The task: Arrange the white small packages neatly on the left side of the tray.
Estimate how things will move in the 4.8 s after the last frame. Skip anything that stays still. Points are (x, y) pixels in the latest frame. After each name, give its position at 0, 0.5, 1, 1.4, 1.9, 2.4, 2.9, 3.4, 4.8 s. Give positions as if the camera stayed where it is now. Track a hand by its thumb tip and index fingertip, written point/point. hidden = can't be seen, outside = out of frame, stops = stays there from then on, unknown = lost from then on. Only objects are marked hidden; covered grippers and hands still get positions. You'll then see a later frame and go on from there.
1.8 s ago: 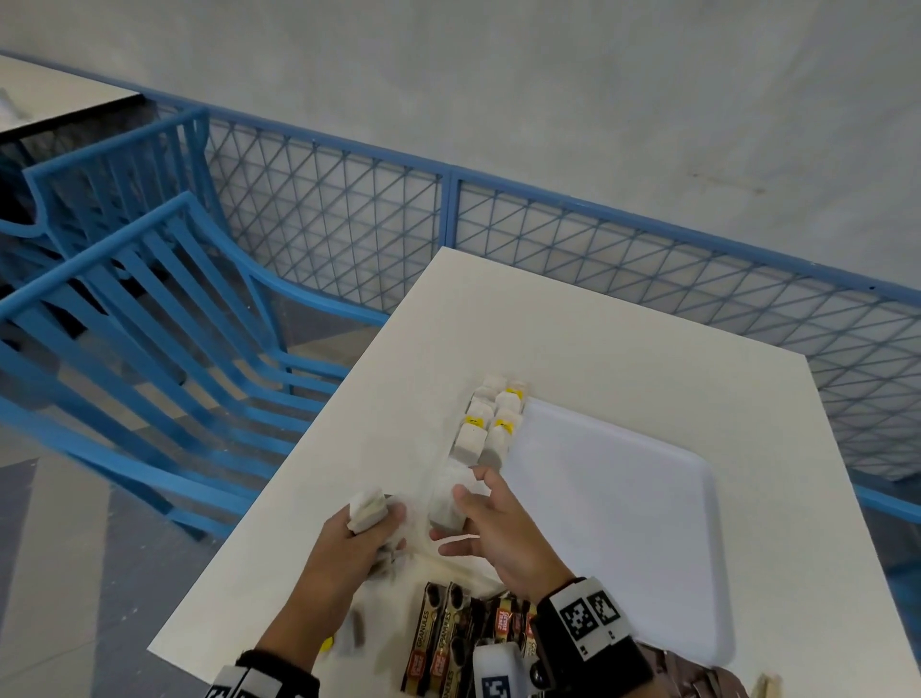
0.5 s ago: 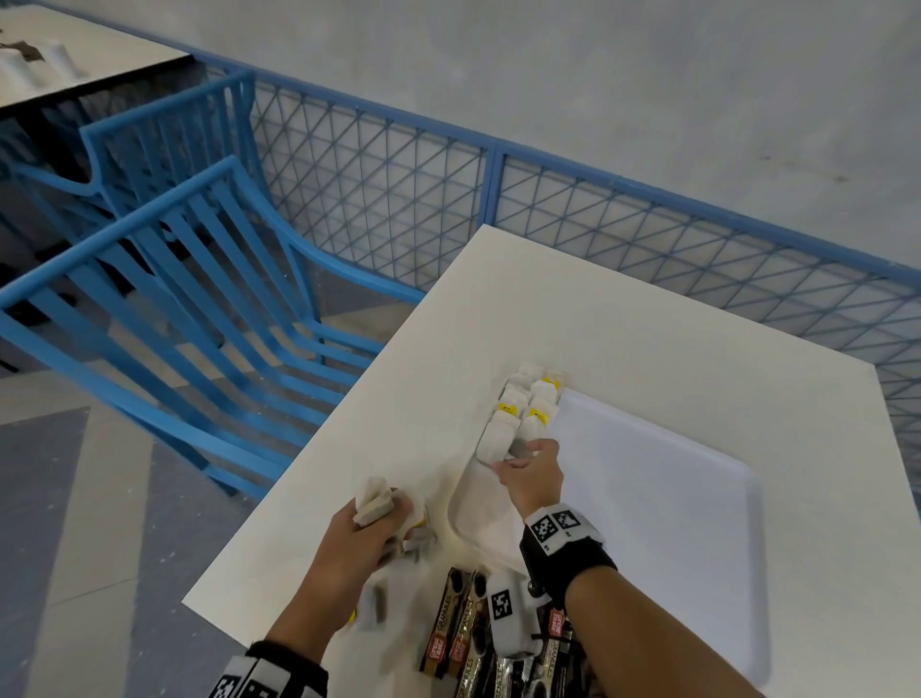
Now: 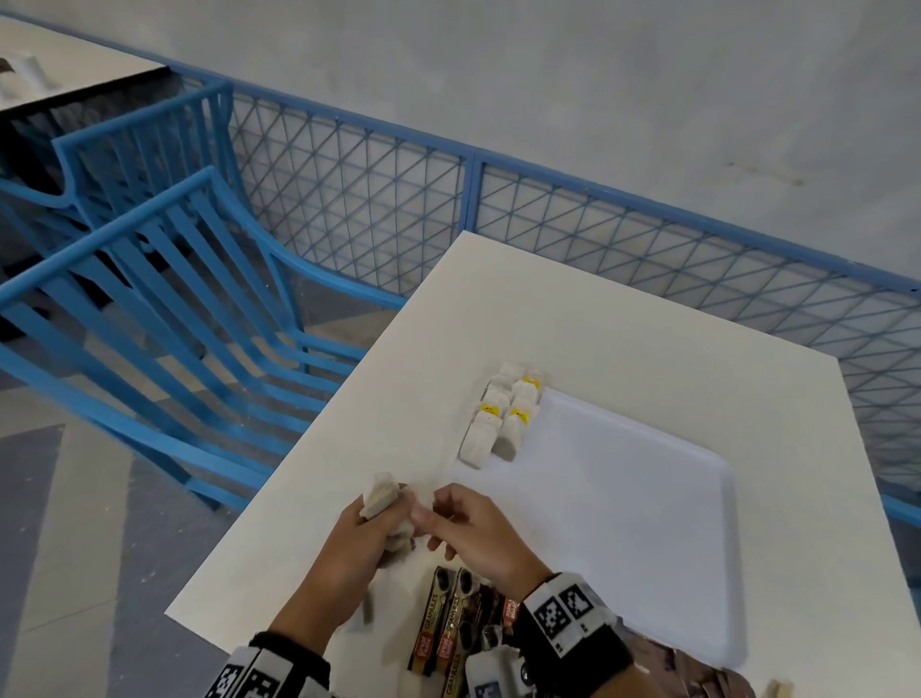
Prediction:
bunch of white tea bags: (386, 505) (405, 510) (413, 506) (412, 512) (417, 513) (424, 528) (386, 522) (381, 523) (405, 513)
white tea bag: hidden (454, 488) (506, 462) (508, 454) stops
white tea bag: hidden hidden hidden hidden hidden (441, 500) (479, 479) (472, 462) (469, 461)
left hand: (414, 491)/(420, 513) (442, 510)/(440, 520) (444, 507)/(445, 512) (416, 496)/(422, 523) (419, 488)/(446, 502) (436, 497)/(450, 523) (403, 544)/(416, 509) (401, 540)/(408, 525) (436, 516)/(436, 519)
right hand: (412, 504)/(423, 515) (452, 491)/(446, 499) (500, 484)/(504, 487) (511, 467)/(527, 458) (510, 456)/(526, 451) (436, 512)/(442, 513) (478, 501)/(476, 496) (471, 475)/(480, 473) (471, 501)/(459, 497)

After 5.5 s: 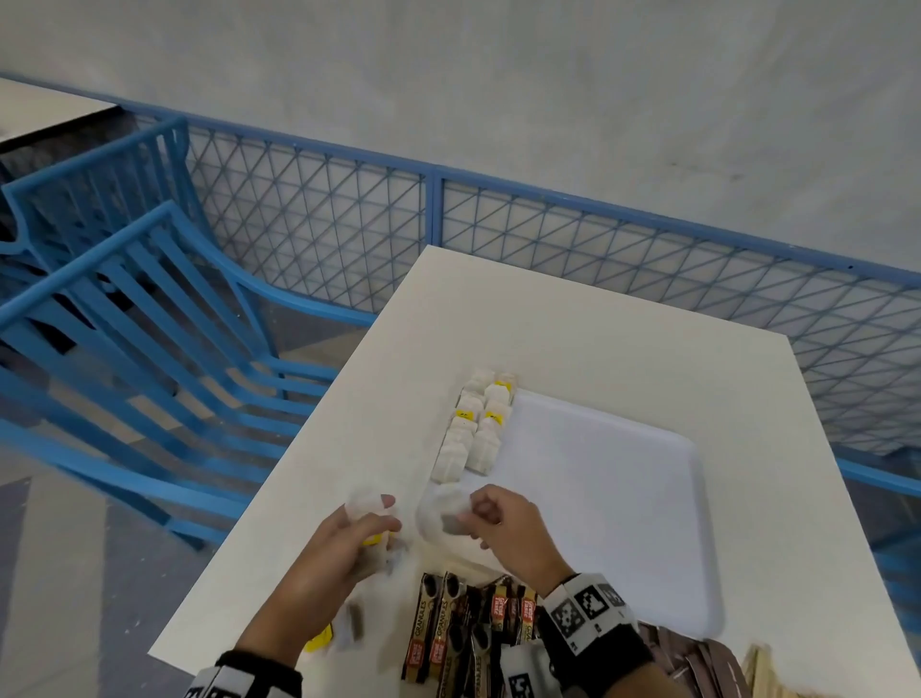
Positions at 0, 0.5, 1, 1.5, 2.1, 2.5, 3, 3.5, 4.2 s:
white tea bag: (449, 514) (475, 480) (474, 474) (477, 466) (477, 466) hidden hidden hidden hidden
white tea bag with yellow tag: hidden hidden hidden (420, 516) (480, 488) (475, 483) stops
white tea bag with yellow tag: hidden hidden hidden hidden hidden hidden hidden (377, 532) (398, 542)
left hand: (395, 522)/(402, 504) (370, 549)/(381, 510) (406, 535)/(397, 496) (404, 494)/(412, 508) (442, 491)/(439, 485) (442, 488)/(435, 476) (431, 471)/(426, 459) (348, 548)/(334, 519) (331, 631)/(327, 618)
right hand: (456, 516)/(466, 514) (479, 479)/(503, 468) (461, 466)/(477, 466) (429, 531)/(437, 521) (483, 505)/(490, 502) (482, 497)/(494, 486) (477, 490)/(496, 479) (370, 565)/(376, 528) (396, 538)/(395, 535)

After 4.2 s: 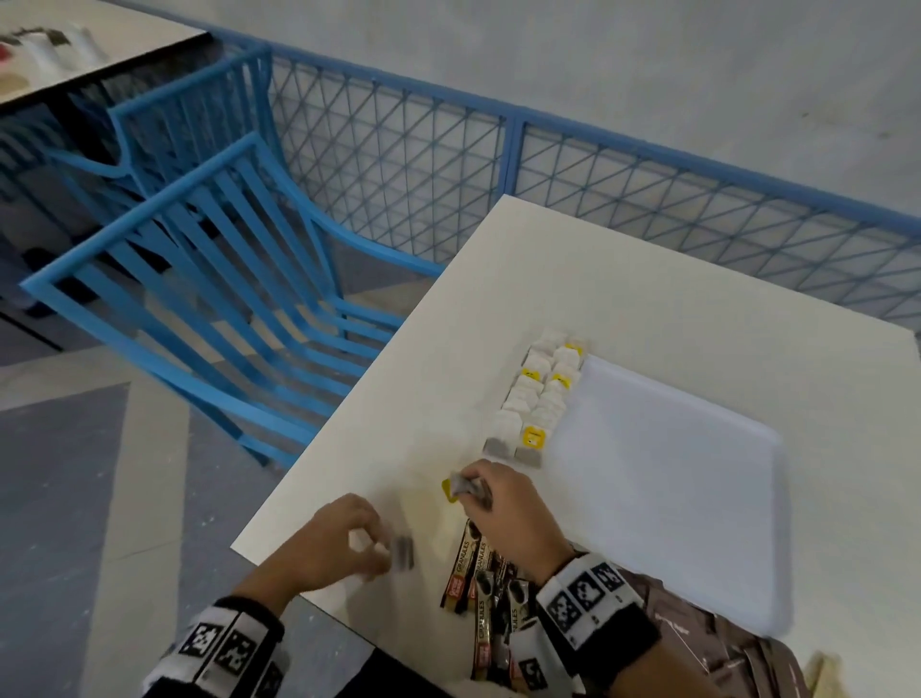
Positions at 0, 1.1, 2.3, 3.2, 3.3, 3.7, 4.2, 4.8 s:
white tea bag with yellow tag: (460, 488) (480, 461) (534, 456) stops
white tea bag with yellow tag: (393, 553) (448, 493) (480, 434) (477, 455) (483, 472) (483, 490) (478, 458) (477, 483)
white tea bag: hidden hidden hidden hidden hidden (511, 465) (513, 473) (509, 491)
left hand: (390, 557)/(387, 545) (459, 465)/(488, 455) (509, 460)/(493, 447) (487, 420)/(491, 443) (495, 425)/(508, 452) (500, 443)/(519, 459) (496, 465)/(502, 465) (494, 489)/(499, 460)
right hand: (458, 484)/(456, 481) (484, 474)/(483, 440) (530, 470)/(554, 459) (520, 453)/(530, 446) (493, 458)/(501, 446) (506, 469)/(513, 470) (517, 486)/(524, 492) (515, 488)/(508, 480)

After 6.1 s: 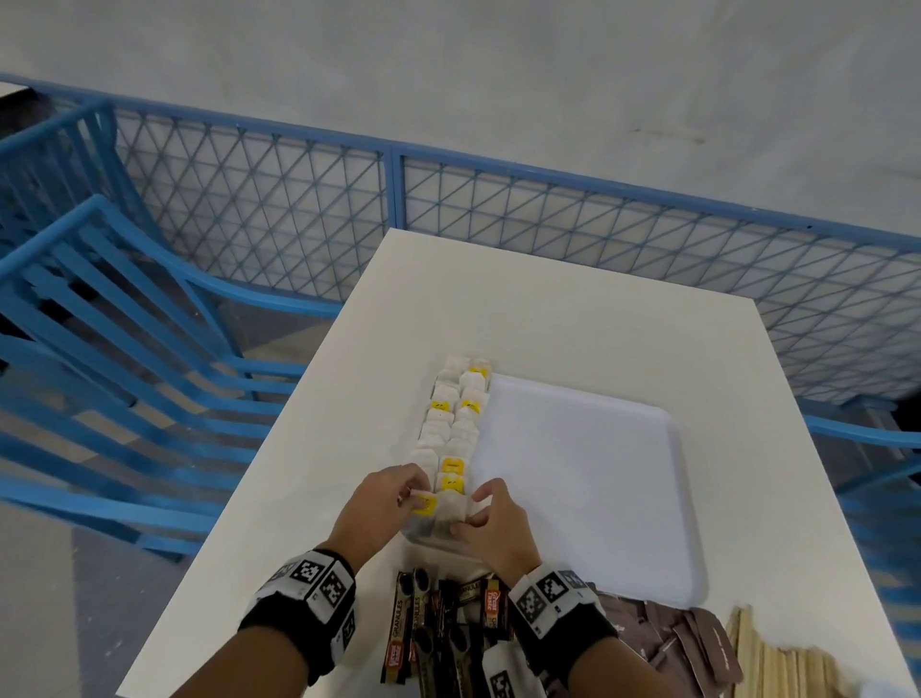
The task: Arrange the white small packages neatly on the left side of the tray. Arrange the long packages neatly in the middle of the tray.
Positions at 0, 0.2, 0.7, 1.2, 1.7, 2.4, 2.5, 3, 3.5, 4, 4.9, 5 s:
bunch of dark coffee sticks: (436, 623) (436, 623) (436, 623) (436, 623) (449, 643) (397, 589) (408, 590) (394, 605) (416, 627) (399, 573) (450, 545) (446, 543)
black and gold coffee stick: hidden hidden hidden hidden hidden hidden hidden hidden hidden (514, 581) (512, 538) (517, 538)
left hand: (422, 502)/(428, 497) (420, 503)/(420, 477) (416, 520)/(394, 504) (436, 596)/(396, 584) (428, 610)/(409, 600) (394, 557)/(407, 561) (409, 541)/(417, 554) (419, 628)/(394, 621) (431, 670)/(414, 663) (435, 562)/(434, 557) (494, 555)/(484, 509) (482, 545)/(476, 515)
right hand: (450, 522)/(474, 498) (447, 521)/(473, 499) (451, 524)/(475, 497) (487, 589)/(493, 573) (478, 632)/(481, 609) (467, 563)/(475, 534) (443, 553)/(453, 529) (495, 575)/(535, 597) (484, 587)/(512, 580) (496, 556)/(518, 581) (482, 510)/(497, 512) (497, 501)/(512, 511)

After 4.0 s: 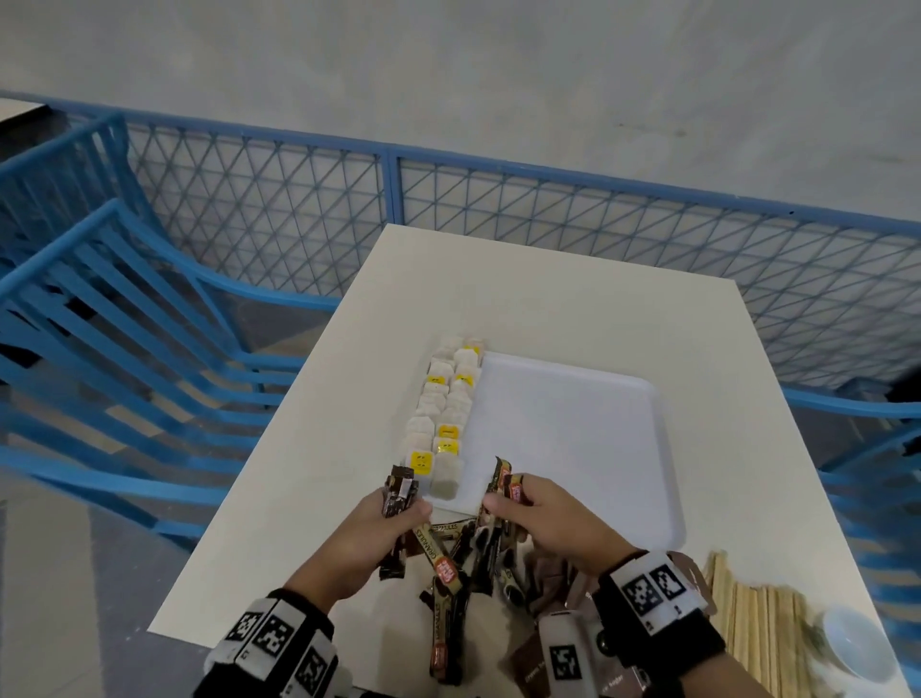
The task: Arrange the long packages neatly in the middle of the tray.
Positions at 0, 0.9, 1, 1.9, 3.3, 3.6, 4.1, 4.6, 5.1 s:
bunch of dark coffee sticks: (399, 518) (442, 486) (439, 485) (448, 472) (406, 441) (412, 440) (423, 439) (429, 417) (427, 431)
black and gold coffee stick: (497, 504) (494, 469) (498, 469) (526, 480) (521, 359) (510, 361) stops
left hand: (431, 506)/(431, 505) (481, 491)/(473, 456) (471, 485)/(466, 461) (485, 461)/(472, 440) (429, 420)/(428, 416) (434, 419)/(433, 417) (442, 415)/(442, 411) (451, 392)/(452, 386) (447, 400)/(455, 402)
right hand: (484, 495)/(503, 514) (470, 453)/(484, 457) (483, 445)/(498, 455) (532, 486)/(521, 489) (540, 367)/(544, 368) (530, 362)/(530, 368) (536, 360)/(543, 364) (457, 450)/(461, 439) (495, 427)/(489, 396)

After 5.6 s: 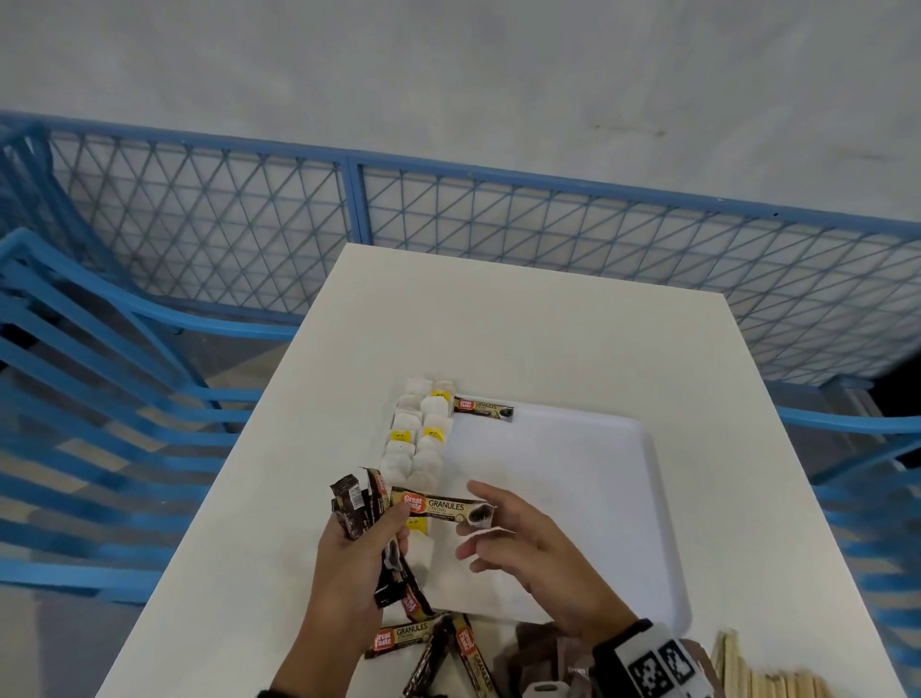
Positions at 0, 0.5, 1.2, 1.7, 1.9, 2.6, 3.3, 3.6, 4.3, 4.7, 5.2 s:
bunch of dark coffee sticks: (374, 533) (384, 532) (376, 538) (380, 538) (380, 536) (367, 530) (389, 523) (413, 527) (382, 510) (365, 526) (370, 531)
black and gold coffee stick: (443, 508) (454, 502) (485, 423) stops
black and gold coffee stick: hidden hidden hidden hidden hidden (422, 546) (443, 559) (458, 554) (456, 509) (492, 440) (480, 438)
left hand: (408, 504)/(395, 504) (418, 507)/(409, 503) (405, 509)/(402, 515) (407, 507)/(404, 512) (407, 502)/(406, 511) (398, 502)/(404, 495) (427, 535)/(411, 503) (455, 542)/(433, 500) (419, 517)/(406, 502) (391, 494)/(397, 519) (393, 502)/(396, 502)
right hand: (471, 543)/(460, 489) (488, 505)/(474, 504) (507, 427)/(511, 432) (501, 421)/(516, 423) (508, 418)/(519, 422) (436, 565)/(433, 556) (454, 571)/(452, 560) (453, 536)/(461, 527) (491, 503)/(483, 504) (518, 446)/(521, 449) (504, 436)/(512, 443)

